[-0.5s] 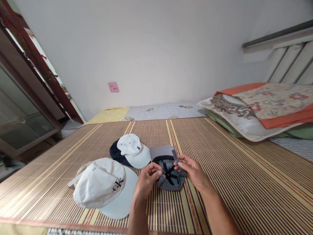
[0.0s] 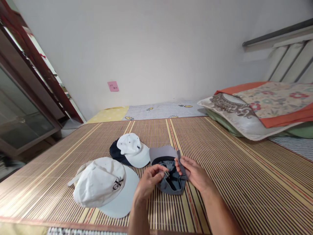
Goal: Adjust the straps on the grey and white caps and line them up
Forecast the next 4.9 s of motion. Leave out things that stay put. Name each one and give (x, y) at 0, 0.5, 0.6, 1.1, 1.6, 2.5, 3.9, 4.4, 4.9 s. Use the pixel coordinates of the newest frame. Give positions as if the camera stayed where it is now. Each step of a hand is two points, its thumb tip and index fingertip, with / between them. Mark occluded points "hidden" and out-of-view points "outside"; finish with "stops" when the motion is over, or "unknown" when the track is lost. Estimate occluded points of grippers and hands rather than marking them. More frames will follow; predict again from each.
left hand: (166, 172)/(167, 171) (169, 182)/(167, 179) (167, 185)/(165, 178) (159, 181)/(160, 180) (162, 180)/(164, 180) (166, 172)/(166, 176) (165, 173)/(164, 176) (167, 173)/(165, 176) (169, 175)/(167, 178)
right hand: (179, 159)/(175, 160) (190, 152)/(188, 155) (187, 154)/(186, 155) (176, 161)/(176, 161) (173, 163)/(171, 162) (170, 169)/(169, 170) (170, 176)/(170, 176) stops

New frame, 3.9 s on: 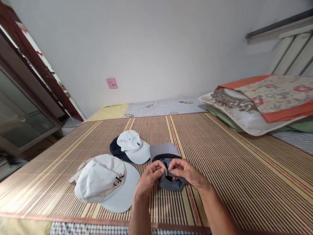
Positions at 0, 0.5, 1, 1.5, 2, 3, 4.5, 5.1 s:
left hand: (165, 169)/(164, 172) (167, 169)/(165, 172) (169, 170)/(167, 174) (168, 167)/(168, 171) (168, 162)/(165, 167) (170, 165)/(168, 166) (174, 170)/(178, 164) (175, 167)/(171, 160)
right hand: (169, 171)/(170, 171) (170, 172)/(171, 171) (170, 172)/(171, 171) (170, 168)/(170, 168) (169, 161)/(171, 163) (174, 162)/(172, 162) (176, 165)/(175, 167) (176, 162)/(173, 164)

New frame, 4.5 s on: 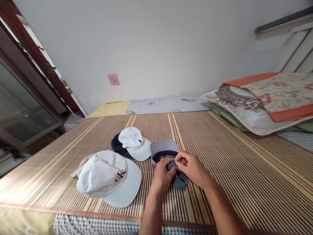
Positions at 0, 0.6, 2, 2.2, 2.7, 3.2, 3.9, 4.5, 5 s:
left hand: (176, 167)/(180, 162) (177, 164)/(173, 158) (178, 164)/(173, 160) (178, 164)/(173, 160) (178, 166)/(174, 160) (176, 164)/(173, 166) (176, 162)/(172, 168) (176, 162)/(173, 167) (174, 161)/(172, 165)
right hand: (178, 162)/(177, 164) (178, 160)/(175, 161) (178, 158)/(177, 158) (178, 160)/(178, 161) (178, 163)/(175, 160) (180, 163)/(174, 161) (178, 164)/(170, 163) (180, 163)/(174, 161) (181, 159)/(179, 160)

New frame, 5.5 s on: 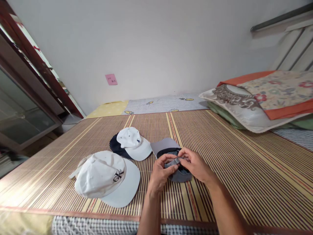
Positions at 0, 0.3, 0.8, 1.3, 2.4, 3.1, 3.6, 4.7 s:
grey baseball cap with "Always" lettering: (172, 161) (172, 161) (172, 161) (175, 162) (173, 162) (180, 184) (179, 183) (186, 181)
left hand: (180, 166)/(177, 158) (180, 167)/(176, 159) (178, 168)/(176, 160) (174, 171)/(173, 156) (157, 161)/(158, 165) (157, 158)/(159, 155) (157, 155)/(161, 153) (155, 152)/(165, 150)
right hand: (179, 158)/(179, 158) (179, 159)/(177, 159) (180, 156)/(179, 156) (191, 151)/(186, 150) (189, 159)/(183, 158) (203, 149)/(184, 149) unknown

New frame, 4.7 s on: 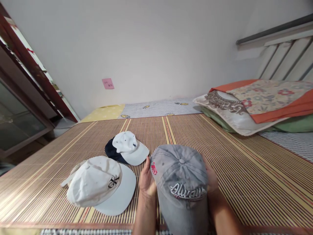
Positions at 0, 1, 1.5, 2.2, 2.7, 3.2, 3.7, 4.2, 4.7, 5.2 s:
grey baseball cap with "Always" lettering: (180, 185) (182, 181) (180, 182) (179, 176) (180, 174) stops
left hand: (150, 156)/(160, 154) (155, 159)/(159, 153) (156, 161)/(159, 155) (156, 160)/(157, 159) (155, 159)/(156, 158) (155, 167)/(155, 163) (157, 183)/(160, 173) (155, 193)/(153, 178) (154, 193)/(153, 178) (152, 193)/(151, 181)
right hand: (197, 151)/(185, 150) (194, 149)/(184, 148) (189, 152)/(184, 151) (190, 154)/(191, 153) (192, 155)/(192, 156) (201, 159)/(200, 157) (204, 177)/(197, 170) (211, 195)/(204, 184) (219, 214)/(209, 204) (220, 220)/(210, 207)

